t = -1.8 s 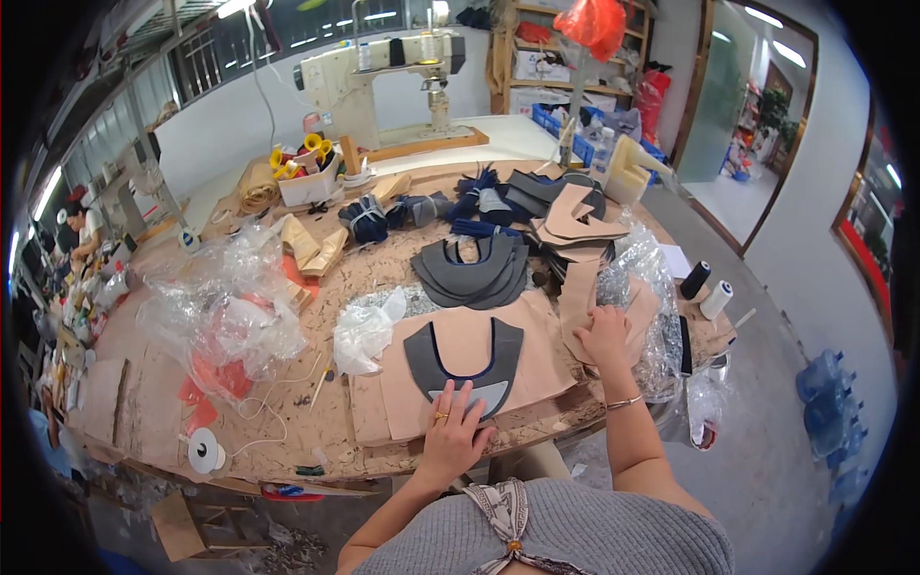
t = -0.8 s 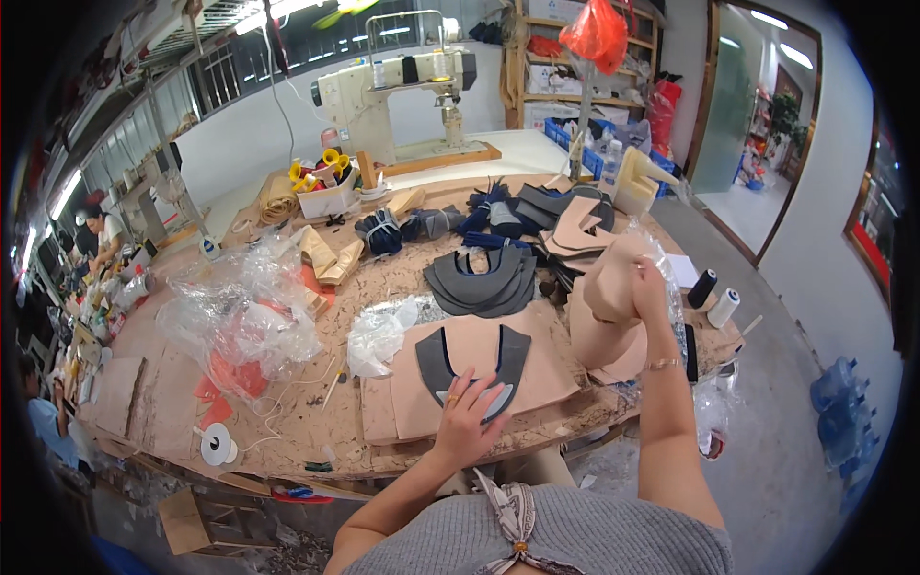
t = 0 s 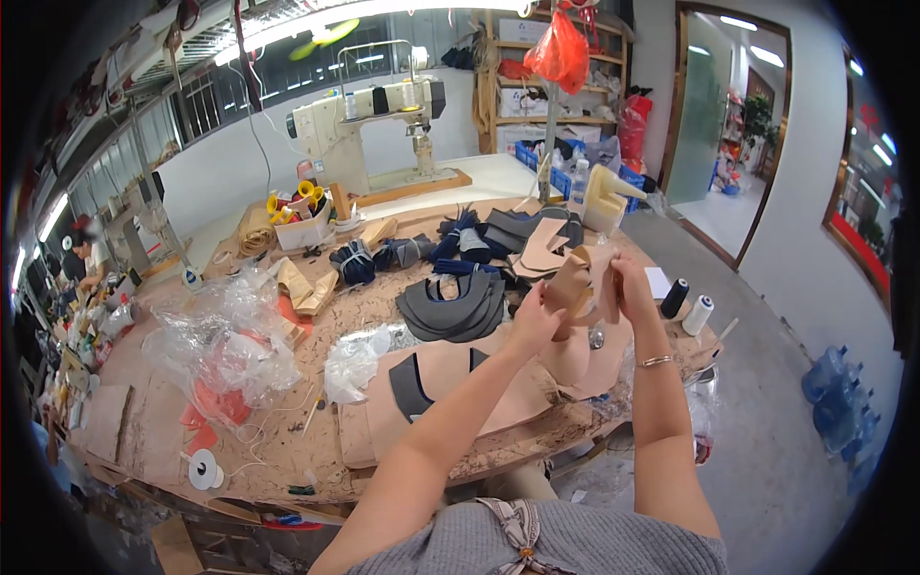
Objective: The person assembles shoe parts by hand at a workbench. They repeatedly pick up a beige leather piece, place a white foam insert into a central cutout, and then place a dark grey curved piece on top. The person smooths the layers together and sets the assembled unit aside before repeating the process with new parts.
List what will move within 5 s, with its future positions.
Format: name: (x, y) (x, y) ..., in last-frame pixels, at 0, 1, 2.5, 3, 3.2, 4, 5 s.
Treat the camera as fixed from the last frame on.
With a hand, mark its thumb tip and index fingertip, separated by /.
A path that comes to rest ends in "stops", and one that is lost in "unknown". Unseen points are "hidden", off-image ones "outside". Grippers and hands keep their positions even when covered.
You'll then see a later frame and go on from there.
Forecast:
beige U-shaped leather piece: (589, 279) (522, 281) (503, 309) (520, 296) (547, 270) (412, 367) (438, 407)
beige U-shaped leather piece: (568, 349) (568, 354) (568, 354) (568, 354) (568, 354) (590, 352) (598, 347)
left hand: (564, 309)/(549, 286) (375, 523)/(384, 419) (395, 458)/(379, 391) (488, 437)/(474, 382) (481, 456)/(459, 413) (390, 376)/(377, 357) (419, 408)/(402, 391)
right hand: (612, 261)/(608, 263) (520, 288)/(517, 285) (506, 299)/(504, 291) (537, 286)/(532, 277) (552, 262)/(543, 261) (517, 385)/(520, 359) (459, 401)/(463, 385)

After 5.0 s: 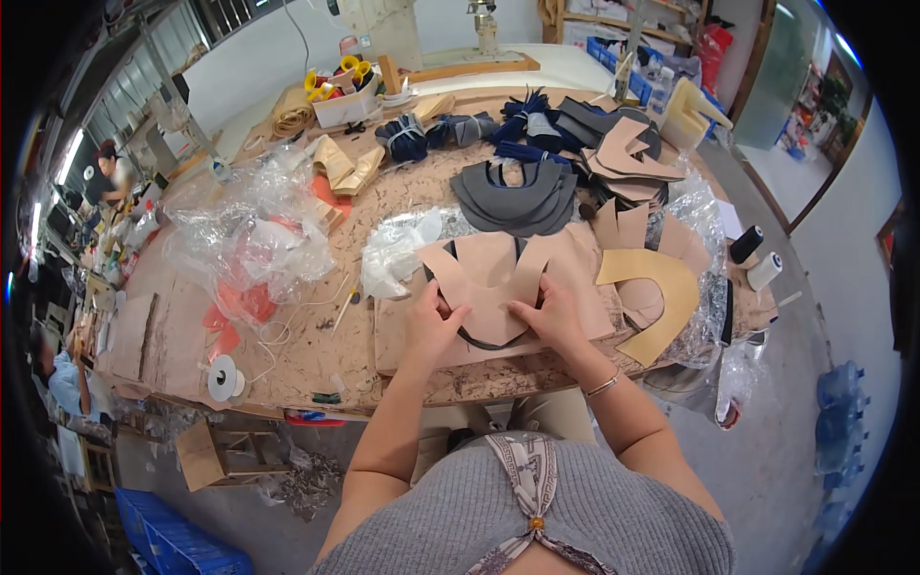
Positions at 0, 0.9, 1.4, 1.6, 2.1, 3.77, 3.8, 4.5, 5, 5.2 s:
beige U-shaped leather piece: (489, 309) (486, 305) (483, 308) (483, 307) (484, 303) (505, 298) (505, 298) (515, 323) (582, 138) (634, 132)
left hand: (467, 308)/(450, 287) (457, 278)/(439, 245) (439, 260)/(424, 233) (446, 260)/(427, 223) (506, 306)/(494, 262) (551, 406)/(541, 342) (552, 405)/(542, 340) (445, 332)/(443, 327) (472, 338)/(471, 330) (472, 338)/(470, 332)
right hand: (513, 305)/(520, 287) (508, 314)/(528, 299) (507, 314)/(526, 299) (507, 313)/(526, 298) (520, 265)/(525, 259) (426, 328)/(433, 276) (423, 315)/(433, 265) (509, 373)/(490, 347) (573, 146)/(559, 124) (618, 139)/(611, 119)

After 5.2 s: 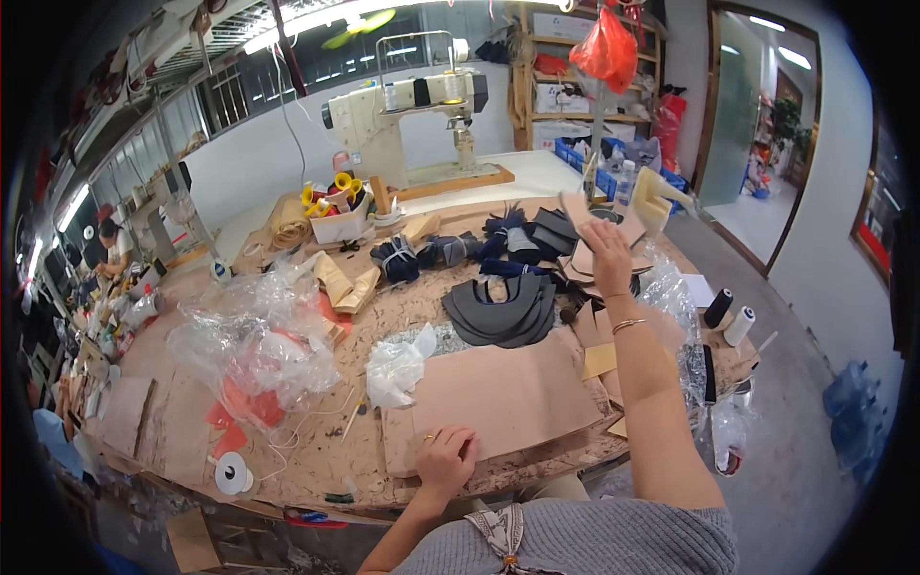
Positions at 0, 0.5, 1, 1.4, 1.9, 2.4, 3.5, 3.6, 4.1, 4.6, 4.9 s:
beige U-shaped leather piece: (604, 237) (602, 268) stops
dark grey curved shoe piece: (499, 316) (498, 315) (507, 236) (496, 407) (514, 405) (517, 404) (517, 404) (517, 404) (505, 421) (493, 413) (493, 413)
stack of white inserts: (397, 368) (397, 368) (397, 368) (397, 368) (403, 344) (424, 389) (383, 370) (379, 365) (390, 367) stops
white crescent insert: hidden hidden hidden hidden hidden (428, 377) (626, 329) (633, 336) (551, 411) (497, 441) (496, 406)
left hand: (474, 439)/(472, 434) (480, 439)/(477, 434) (478, 439)/(477, 433) (431, 402)/(425, 394) (399, 352)/(388, 339) (434, 396)/(433, 383) (381, 368)/(370, 350) (375, 360)/(353, 341) (507, 441)/(491, 406) (499, 449)/(497, 437) (487, 409)/(480, 394)
right hand: (590, 246)/(583, 228) (493, 336)/(492, 310) (512, 265)/(517, 256) (516, 420)/(516, 398) (458, 385)/(455, 377) (457, 396)/(442, 382) (633, 330)/(627, 331) (642, 337)/(637, 338) (566, 403)/(558, 407) (530, 423)/(533, 421) (512, 404)/(521, 385)

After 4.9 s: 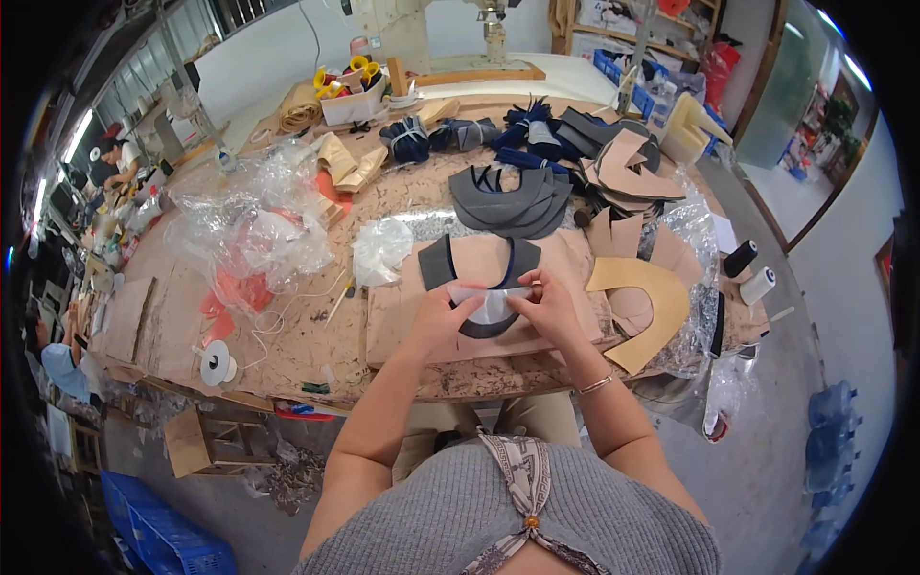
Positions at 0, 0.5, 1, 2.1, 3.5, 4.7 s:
beige U-shaped leather piece: (667, 287) (667, 287) (667, 287) (673, 289) (495, 316) (487, 318)
white crescent insert: (490, 303) (480, 317) (482, 316) (490, 324) hidden hidden
left hand: (479, 305)/(474, 287) (470, 313)/(456, 288) (470, 310)/(457, 281) (509, 381)/(483, 325) (476, 329)/(439, 290) (439, 277)/(419, 244)
right hand: (507, 304)/(520, 285) (503, 313)/(518, 287) (504, 316)/(514, 291) (656, 288)/(672, 270) (522, 307)/(529, 285) (518, 318)/(532, 283)

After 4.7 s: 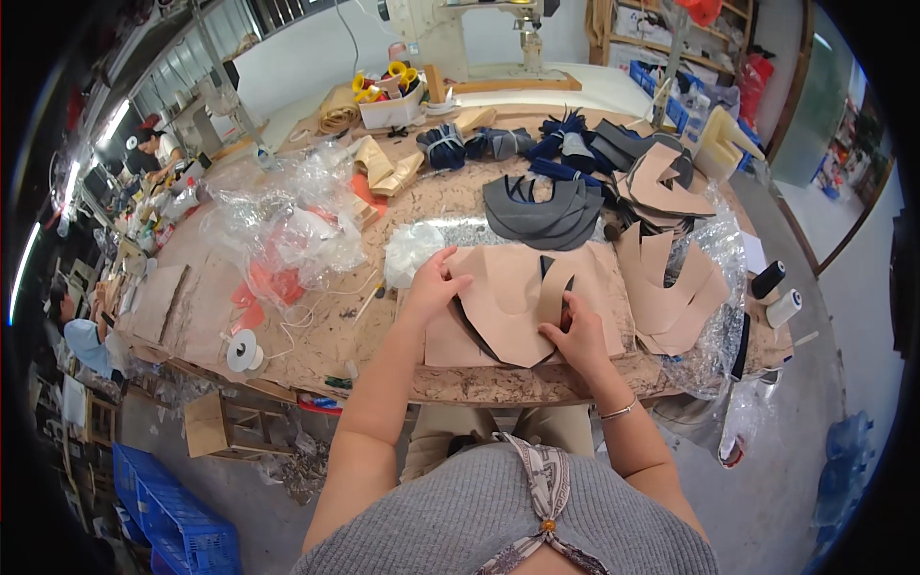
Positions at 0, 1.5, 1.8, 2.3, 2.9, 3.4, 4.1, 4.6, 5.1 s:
left hand: (469, 284)/(452, 250) (547, 346)/(533, 303) (547, 347)/(535, 308) (548, 346)/(538, 310) (548, 346)/(537, 309) (544, 347)/(539, 316) (529, 395)/(527, 354) (534, 322)/(530, 288) (506, 323)/(518, 321)
right hand: (544, 329)/(560, 296) (725, 333)/(750, 334) (725, 332)/(756, 330) (728, 331)/(760, 325) (727, 329)/(758, 325) (728, 331)/(759, 327) (733, 319)/(765, 320) (557, 279)/(564, 272) (554, 285)/(555, 277)

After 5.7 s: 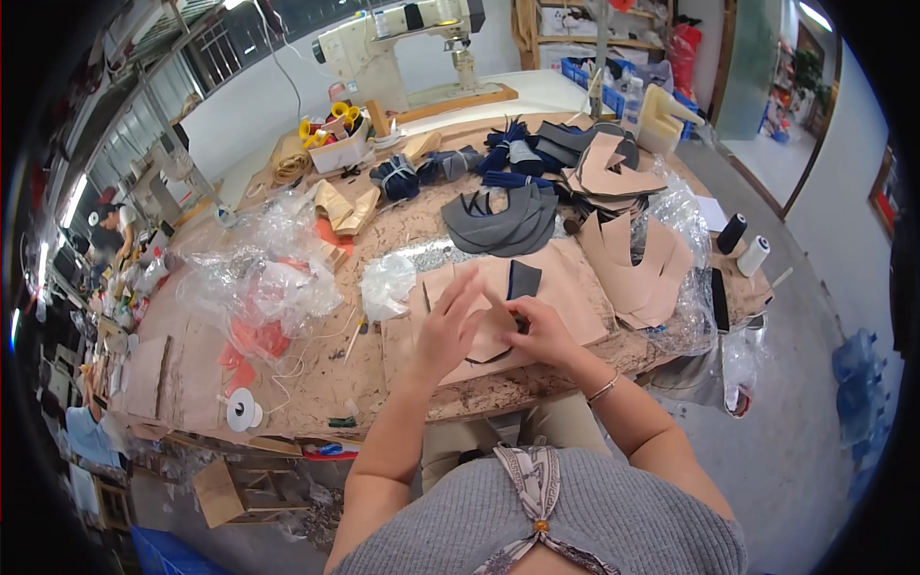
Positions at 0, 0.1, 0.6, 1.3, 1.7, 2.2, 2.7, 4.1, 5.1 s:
dark grey curved shoe piece: (499, 226) (499, 226) (499, 226) (499, 226) (499, 226) (499, 226) (499, 226) (491, 224) (480, 340)
left hand: (475, 316)/(473, 284) (489, 315)/(464, 271) (531, 384)/(503, 317) (555, 382)/(526, 318) (556, 380)/(529, 317) (552, 381)/(525, 320) (561, 390)/(532, 338) (466, 353)/(461, 351) (377, 278)/(361, 273)
right hand: (505, 324)/(504, 310) (505, 319)/(507, 310) (523, 319)/(534, 311) (535, 274)/(543, 270) (534, 272)/(545, 261) (512, 281)/(519, 250) (434, 329)/(435, 284) (481, 250)/(477, 231) (505, 364)/(503, 350)

